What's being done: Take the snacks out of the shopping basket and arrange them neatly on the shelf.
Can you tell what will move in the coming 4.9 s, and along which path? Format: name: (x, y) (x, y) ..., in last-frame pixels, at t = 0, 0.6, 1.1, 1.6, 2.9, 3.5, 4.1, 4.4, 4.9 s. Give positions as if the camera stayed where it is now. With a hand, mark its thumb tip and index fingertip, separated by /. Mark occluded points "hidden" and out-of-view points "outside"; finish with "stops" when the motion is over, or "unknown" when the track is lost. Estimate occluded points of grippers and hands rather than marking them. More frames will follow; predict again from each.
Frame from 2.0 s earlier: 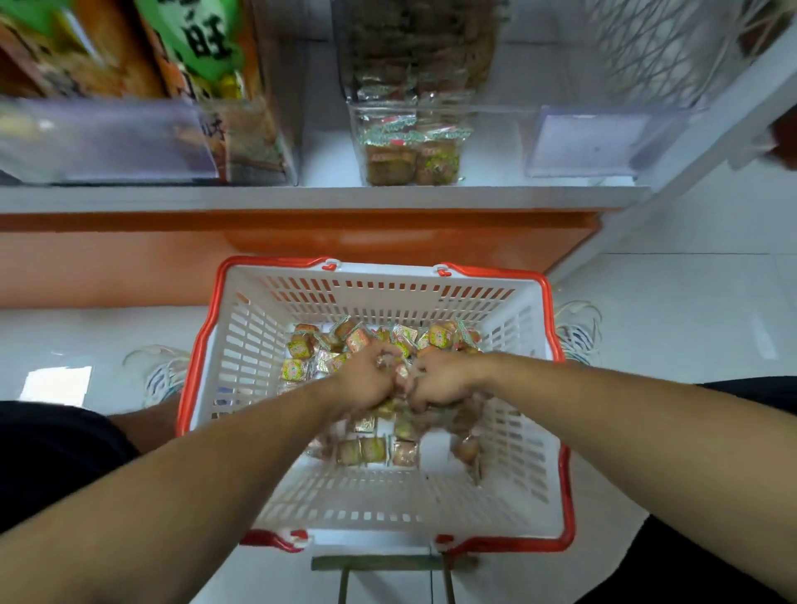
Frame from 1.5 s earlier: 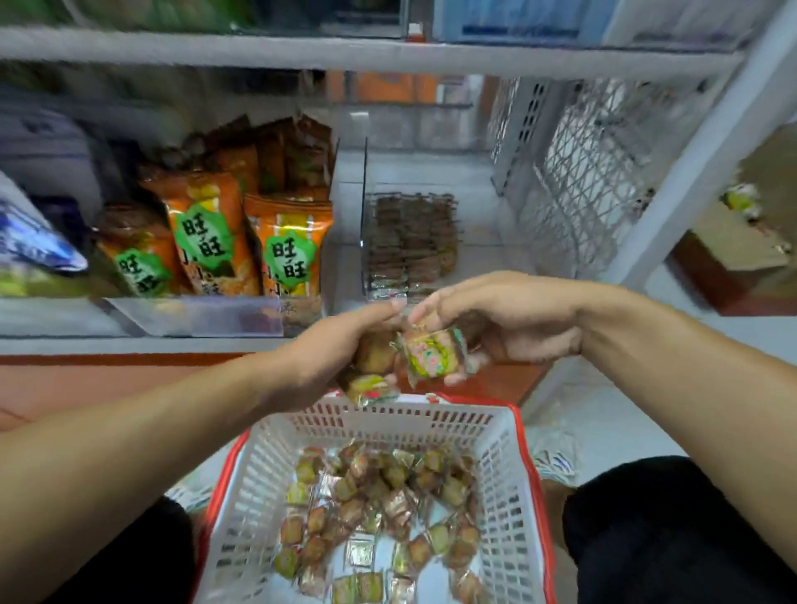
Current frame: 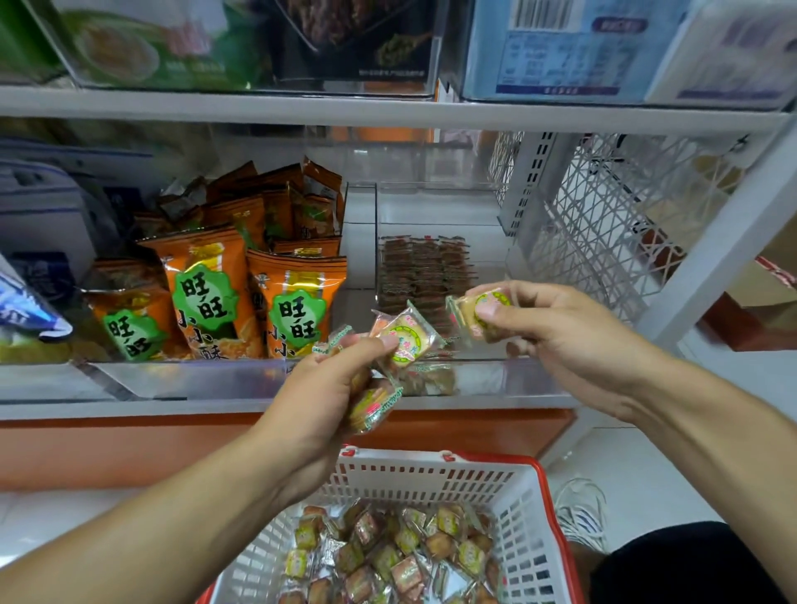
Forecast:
bunch of small wrapped snacks: (377, 365) (378, 362) (376, 349) (412, 358) (378, 361) (387, 347) (378, 347) (385, 328) (387, 333)
small yellow-label wrapped snack: (482, 311) (436, 335) (472, 280) (476, 300) hidden hidden hidden hidden hidden
left hand: (398, 340)/(405, 340) (404, 336)/(414, 331) (395, 324)/(396, 327) (429, 334)/(372, 282) (386, 315)/(414, 331) (375, 332)/(407, 328) (359, 326)/(363, 276) (377, 322)/(340, 274) (344, 284)/(385, 285)
right hand: (478, 314)/(463, 306) (433, 344)/(409, 342) (468, 292)/(467, 277) (480, 313)/(480, 287) (419, 315)/(402, 303) (417, 333)/(417, 305) (396, 358)/(369, 352) (400, 351)/(375, 338) (406, 356)/(399, 314)

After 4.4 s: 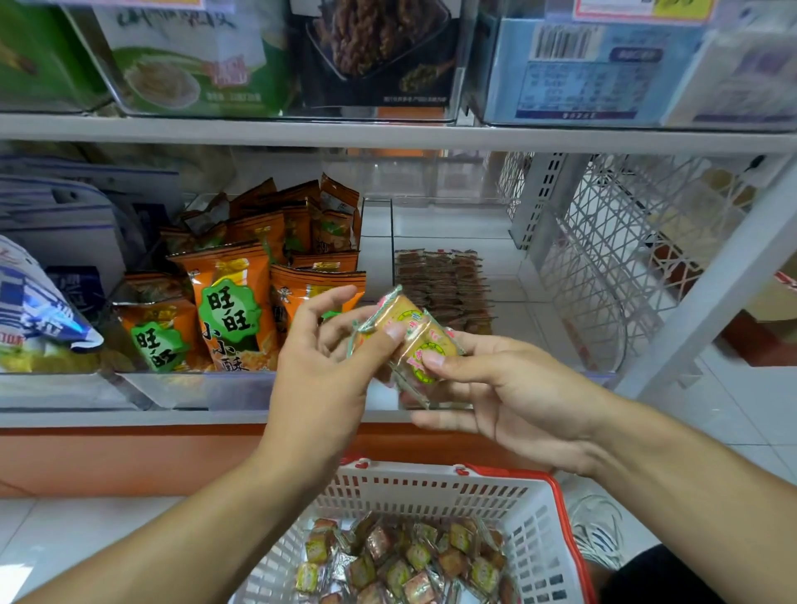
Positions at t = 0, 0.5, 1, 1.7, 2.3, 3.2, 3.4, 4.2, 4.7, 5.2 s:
bunch of small wrapped snacks: (406, 342) (408, 348) (413, 395) (432, 388) (521, 305) (486, 327) (487, 329) hidden hidden hidden
left hand: (400, 336)/(361, 289) (367, 299)/(404, 299) (389, 318)/(419, 336) (414, 354)/(422, 375) (415, 359)/(397, 321) (443, 400)/(413, 319) (444, 403)/(412, 323) (440, 440)/(416, 437) (386, 603)/(372, 559) outside/(400, 528)
right hand: (421, 366)/(395, 352) (428, 370)/(418, 328) (419, 420)/(402, 355) (444, 424)/(430, 385) (502, 331)/(510, 274) (502, 353)/(481, 324) (502, 353)/(490, 309) (461, 356)/(456, 343) outside/(461, 555) (443, 594)/(412, 523)

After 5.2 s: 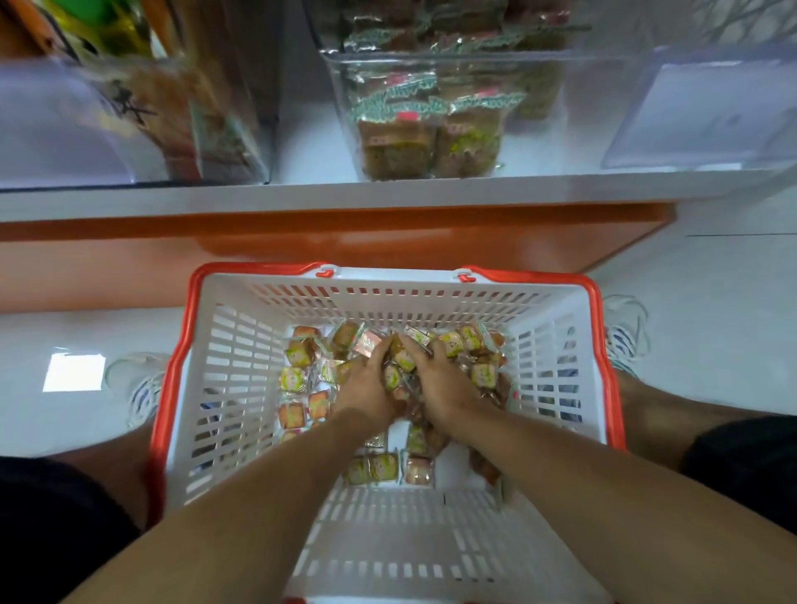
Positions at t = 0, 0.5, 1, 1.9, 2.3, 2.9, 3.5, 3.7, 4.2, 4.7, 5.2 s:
bunch of small wrapped snacks: (398, 377) (409, 392) (370, 380) hidden hidden outside outside (318, 63) (338, 87) (342, 23) outside
small yellow-label wrapped snack: hidden hidden (434, 356) hidden hidden outside outside hidden (564, 48) hidden hidden
left hand: (406, 406)/(388, 335) (403, 406)/(401, 370) (388, 367)/(384, 367) unknown
right hand: (434, 391)/(402, 330) (428, 401)/(400, 360) (446, 371)/(450, 356) unknown

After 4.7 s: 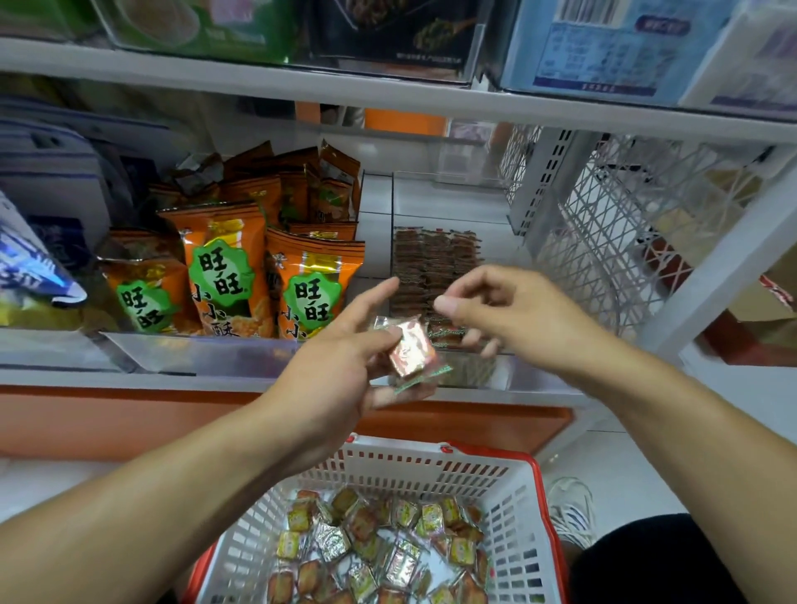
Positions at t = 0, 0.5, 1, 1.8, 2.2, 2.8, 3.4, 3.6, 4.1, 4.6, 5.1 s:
bunch of small wrapped snacks: (411, 352) (396, 325) (412, 339) (469, 286) (499, 335) (492, 341) (487, 343) (486, 342) (487, 337) (487, 329) (506, 268)
left hand: (402, 328)/(408, 276) (388, 321)/(396, 309) (399, 324)/(420, 323) (369, 283)/(406, 282) (422, 316)/(398, 282) (428, 330)/(404, 292) (427, 336)/(403, 294) (427, 339)/(403, 296) (431, 349)/(406, 298) (437, 358)/(413, 306) (451, 370)/(446, 301)
right hand: (435, 310)/(447, 304) (441, 343)/(446, 308) (452, 341)/(420, 334) (466, 310)/(469, 281) (496, 346)/(489, 325) (485, 337)/(481, 337) (485, 343)/(481, 335) (482, 340)/(488, 339) (492, 349)/(491, 332) (491, 334)/(495, 337) (508, 272)/(521, 268)

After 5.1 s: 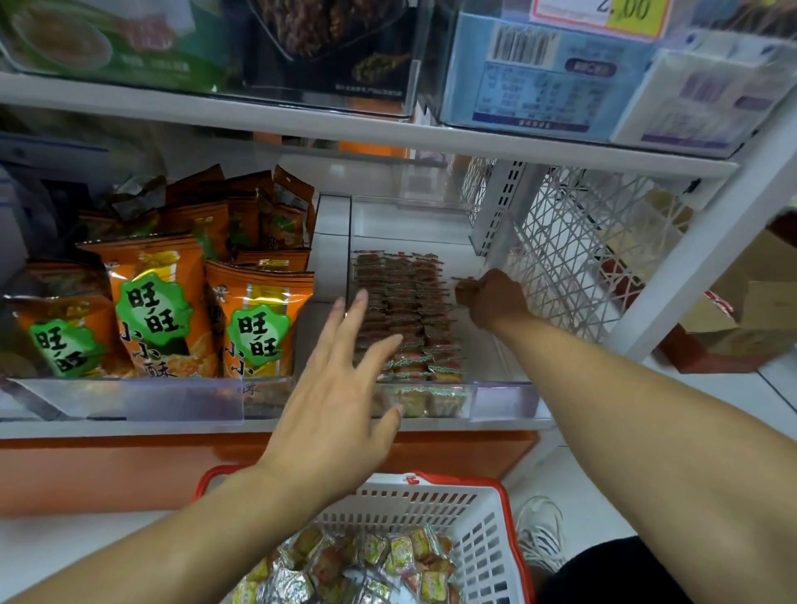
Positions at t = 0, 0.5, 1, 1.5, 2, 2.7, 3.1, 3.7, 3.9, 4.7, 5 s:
bunch of small wrapped snacks: (467, 291) (455, 275) hidden hidden hidden hidden hidden hidden hidden hidden hidden
bunch of small wrapped snacks: hidden hidden hidden hidden hidden (354, 585) (349, 453) (340, 377) (344, 379) (324, 383) (339, 364)
small orange wrapped snack: hidden hidden hidden hidden hidden (403, 587) (421, 406) (421, 352) (419, 324) (389, 368) (409, 345)
left hand: (409, 404)/(402, 332) (409, 415)/(412, 347) (395, 479)/(388, 464) outside outside (365, 585)/(378, 592) (381, 447)/(409, 434) (370, 366)/(386, 361) (370, 373)/(379, 369) (354, 347)/(377, 349) (360, 358)/(374, 340)
right hand: (469, 295)/(482, 291) (456, 267)/(472, 265) (436, 275)/(418, 271) outside outside (429, 602)/(404, 583) (424, 470)/(427, 418) (410, 385)/(397, 358) (428, 346)/(422, 312) (397, 394)/(382, 355) (415, 370)/(395, 347)

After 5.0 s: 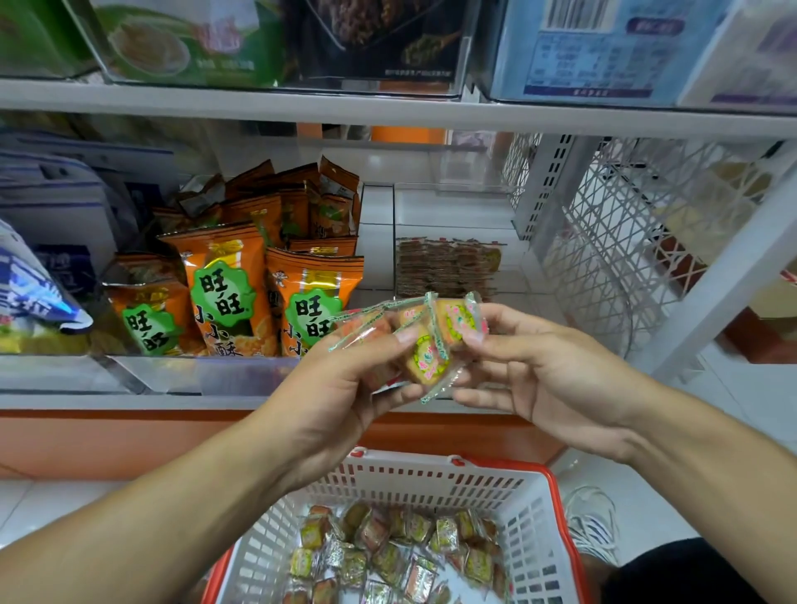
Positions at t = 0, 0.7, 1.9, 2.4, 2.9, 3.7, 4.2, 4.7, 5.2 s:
bunch of small wrapped snacks: (392, 339) (396, 326) (441, 320) (440, 316) (407, 322) (351, 346) (381, 342) (409, 356) (529, 255)
small orange wrapped snack: (458, 321) (457, 363) (508, 270) (509, 271) hidden hidden hidden hidden hidden
left hand: (413, 333)/(425, 317) (447, 309)/(428, 318) (484, 310)/(470, 317) (487, 309)/(473, 320) (380, 283)/(458, 308) (346, 280)/(365, 325) (386, 327)/(415, 326) (383, 292)/(445, 336) (475, 347)/(462, 303)
right hand: (466, 345)/(444, 324) (461, 398)/(440, 327) (490, 275)/(521, 240) (500, 270)/(519, 243) (385, 356)/(407, 295) (423, 344)/(397, 301) (456, 285)/(445, 256) (418, 365)/(412, 313) (511, 262)/(530, 234)

